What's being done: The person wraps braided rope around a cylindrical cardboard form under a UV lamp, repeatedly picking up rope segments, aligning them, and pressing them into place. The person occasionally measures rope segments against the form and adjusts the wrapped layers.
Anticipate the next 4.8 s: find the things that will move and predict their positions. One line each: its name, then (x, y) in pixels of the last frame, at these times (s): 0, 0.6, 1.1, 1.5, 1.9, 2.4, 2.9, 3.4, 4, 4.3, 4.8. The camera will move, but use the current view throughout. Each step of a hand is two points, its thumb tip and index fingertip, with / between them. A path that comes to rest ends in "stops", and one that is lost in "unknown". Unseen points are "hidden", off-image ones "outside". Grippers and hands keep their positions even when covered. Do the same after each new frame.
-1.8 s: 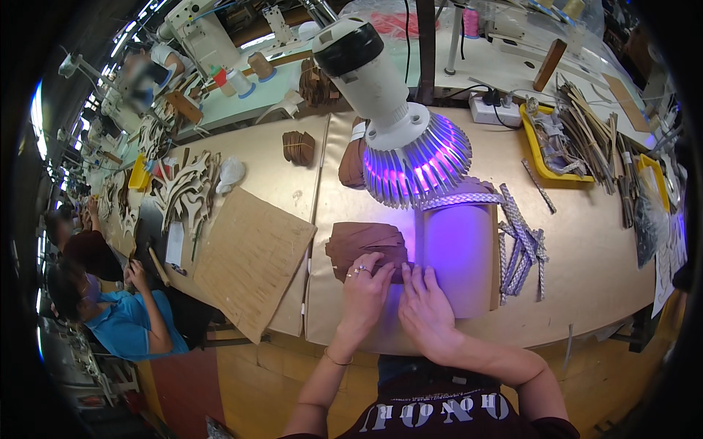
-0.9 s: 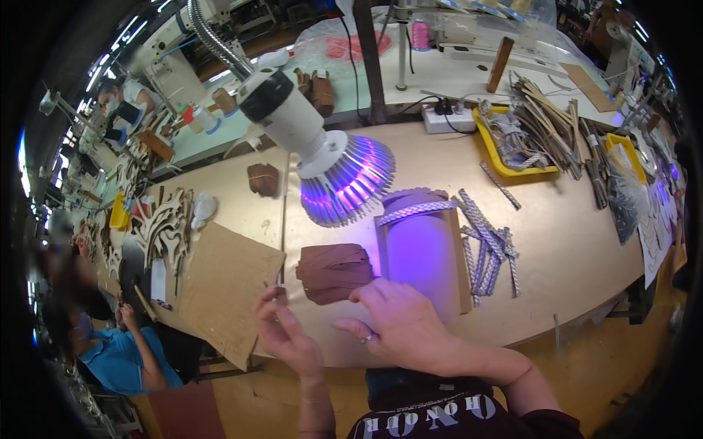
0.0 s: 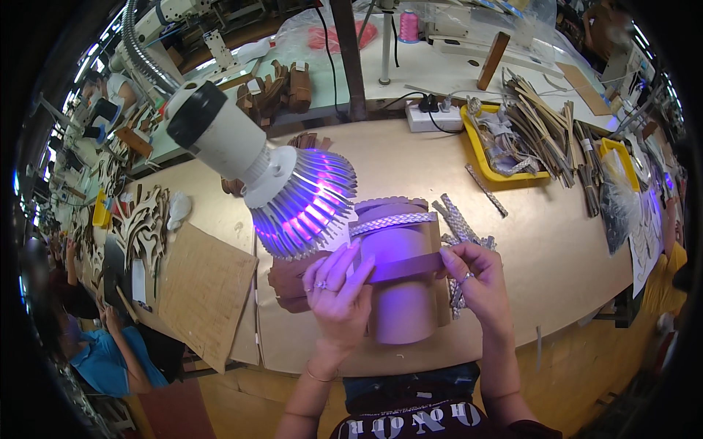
silver braided rope segment: (487, 190) (487, 190) (484, 190) (453, 213) (393, 262) (431, 295) (415, 344) (437, 340) (493, 319) (529, 247) (529, 247)
silver braided rope segment: (495, 275) (495, 275) (495, 275) (495, 275) (495, 275) (495, 275) (495, 275) (495, 275) (495, 275) (495, 275) (538, 292)
left hand: (363, 277)/(368, 254) (404, 316)/(386, 275) (386, 318)/(375, 276) (378, 312)/(367, 285) (374, 264)/(366, 235) (410, 309)/(425, 282) (417, 396)/(428, 388) (441, 385)/(449, 356) (435, 383)/(450, 367) (445, 376)/(460, 358) (493, 309)/(489, 270)
right hand: (444, 252)/(437, 261) (434, 264)/(433, 272) (494, 210)/(504, 203) (473, 250)/(464, 251) (423, 292)/(422, 287) (444, 296)/(447, 287) (462, 331)/(459, 336) (475, 339)/(478, 343) (530, 321)/(528, 323) (507, 300)/(520, 288) (545, 320)/(536, 324)

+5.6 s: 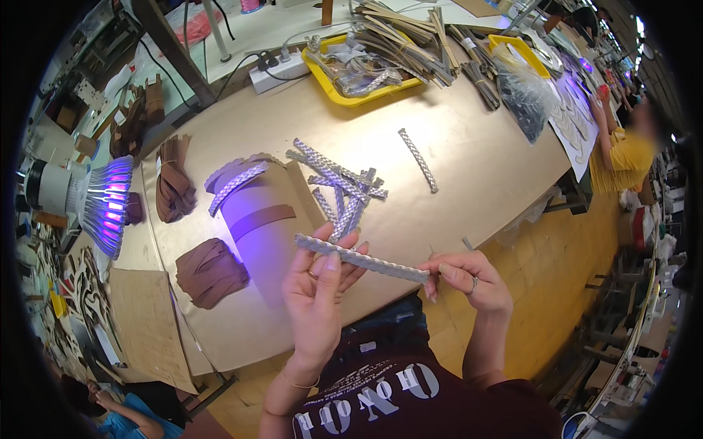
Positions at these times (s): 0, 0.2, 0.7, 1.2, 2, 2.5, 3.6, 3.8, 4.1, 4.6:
silver braided rope segment: (361, 260) (364, 260) (404, 274) (375, 271) (391, 263) stops
left hand: (331, 257)/(329, 226) (331, 255)/(327, 225) (395, 283)/(399, 272) (398, 300)/(395, 274) (417, 308)/(415, 271) (414, 306)/(415, 269) (412, 288)/(420, 263) stops
right hand: (443, 271)/(415, 271) (441, 276)/(416, 273) (409, 309)/(406, 303) (414, 271)/(418, 266) (430, 264)/(437, 255) (429, 261)/(434, 256) (429, 261)/(431, 257) (428, 260)/(431, 258) (420, 260)/(424, 259) (423, 253)/(426, 254)

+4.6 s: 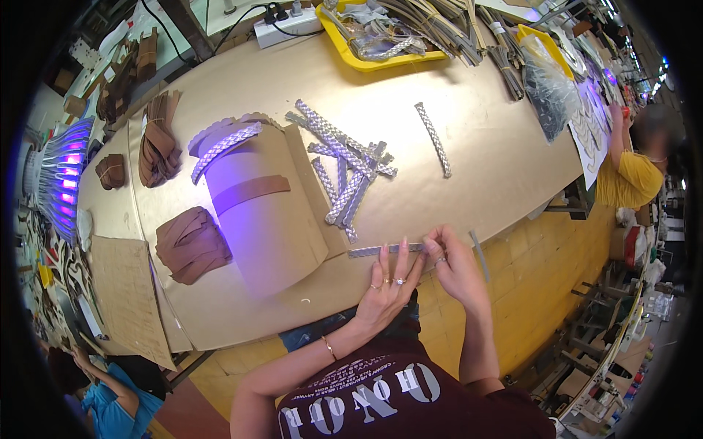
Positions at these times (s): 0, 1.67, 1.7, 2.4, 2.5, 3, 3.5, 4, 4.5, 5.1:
silver braided rope segment: (391, 249) (386, 255) (387, 255) (379, 253) (386, 251) (389, 248) (397, 249) (389, 253) (385, 256) (371, 262)
left hand: (409, 276)/(419, 251) (409, 276)/(411, 252) (409, 278)/(412, 253) (405, 295)/(394, 256) (410, 296)/(396, 256) (407, 288)/(395, 250) (404, 291)/(395, 253) (396, 303)/(387, 263) (391, 299)/(387, 263) (388, 290)/(377, 263)
right hand: (427, 242)/(429, 243) (412, 256)/(417, 245) (411, 255)/(417, 244) (383, 270)/(389, 260) (401, 254)/(407, 245) (407, 243)/(414, 233) (417, 262)/(417, 246) (390, 262)/(395, 248) (391, 257)/(398, 255) (368, 271)/(372, 270)

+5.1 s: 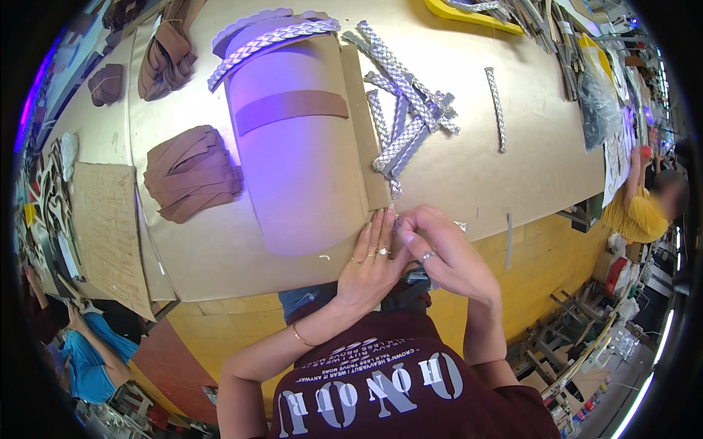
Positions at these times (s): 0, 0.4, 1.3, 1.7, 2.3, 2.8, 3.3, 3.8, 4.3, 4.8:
silver braided rope segment: (402, 223) (410, 221) (411, 221) (422, 224) (418, 223) (414, 222) (417, 222) (417, 221) (417, 221) (410, 215)
left hand: (408, 257)/(405, 224) (406, 266)/(400, 226) (413, 266)/(403, 222) (414, 265)/(405, 222) (418, 263)/(419, 221) (421, 266)/(422, 224) (430, 263)/(435, 223) (428, 262)/(436, 223) (388, 269)/(383, 227) (387, 277)/(390, 252)
right hand: (404, 235)/(406, 233) (424, 228)/(430, 229) (426, 223)/(435, 223) (445, 229)/(450, 231) (444, 228)/(451, 233) (455, 232)/(455, 232) (459, 230)/(461, 234) (461, 230)/(461, 232) (462, 233)/(463, 221) (419, 221)/(424, 212)

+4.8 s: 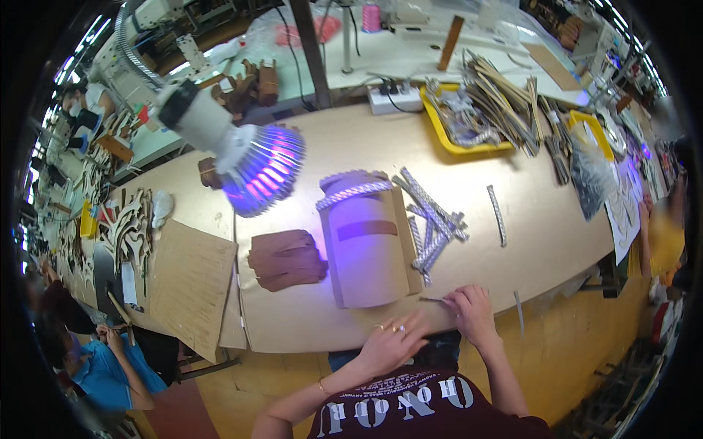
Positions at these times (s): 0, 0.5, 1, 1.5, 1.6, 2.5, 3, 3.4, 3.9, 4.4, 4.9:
silver braided rope segment: (439, 301) (361, 229) (358, 227) (352, 232) (353, 232) (347, 231) (349, 229) (357, 229) (359, 227) (365, 228) (367, 231)
left hand: (422, 346)/(424, 326) (322, 258)/(329, 246) (345, 257)/(341, 243) (371, 265)/(360, 246) (372, 266)/(360, 246) (372, 265)/(359, 246) (370, 265)/(354, 240) (366, 268)/(351, 241) (350, 268)/(332, 236) (372, 278)/(353, 239) (367, 278)/(353, 238)
right hand: (446, 305)/(449, 297) (382, 228)/(380, 224) (380, 223)/(393, 220) (374, 228)/(392, 228) (375, 229)/(395, 228) (371, 229)/(390, 222) (371, 233)/(384, 218) (384, 231)/(404, 228) (371, 230)/(394, 228) (387, 226)/(406, 229) (384, 235)/(400, 239)

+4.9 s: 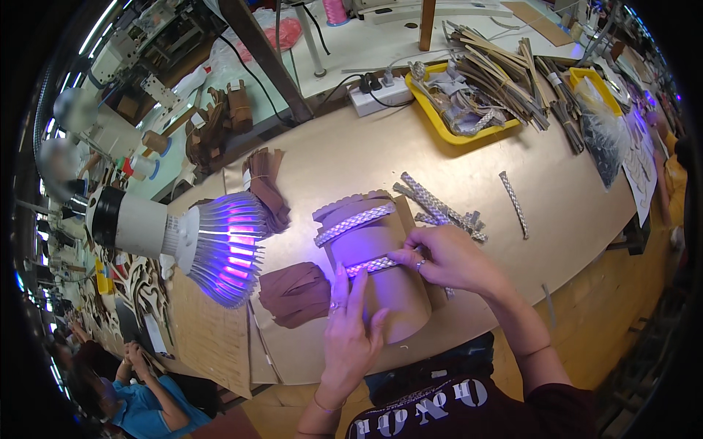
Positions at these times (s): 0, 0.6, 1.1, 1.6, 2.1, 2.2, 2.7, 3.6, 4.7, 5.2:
brown leather strip: (371, 269) (369, 277) (371, 276) (369, 277) (358, 265) (357, 250) (357, 243) (359, 231) stops
silver braided rope segment: (372, 264) (371, 273) (373, 272) (370, 273) (358, 262) (357, 247) (370, 223) (358, 227) stops
brown leather strip: hidden hidden hidden hidden hidden hidden hidden hidden (310, 314) (355, 298)
left hand: (382, 307)/(360, 269) (397, 317)/(367, 273) (406, 319)/(378, 276) (411, 320)/(377, 278) (408, 315)/(373, 273) (402, 311)/(365, 269) (402, 253)/(361, 205) (304, 304)/(299, 296) (312, 319)/(307, 313) (362, 304)/(357, 285)
right hand: (393, 258)/(412, 255) (381, 267)/(394, 263) (395, 264)/(401, 263) (393, 266)/(404, 265) (391, 256)/(397, 253) (392, 243)/(396, 245) (402, 201)/(403, 204) (370, 299)/(374, 290) (376, 310)/(377, 299) (385, 307)/(384, 292)

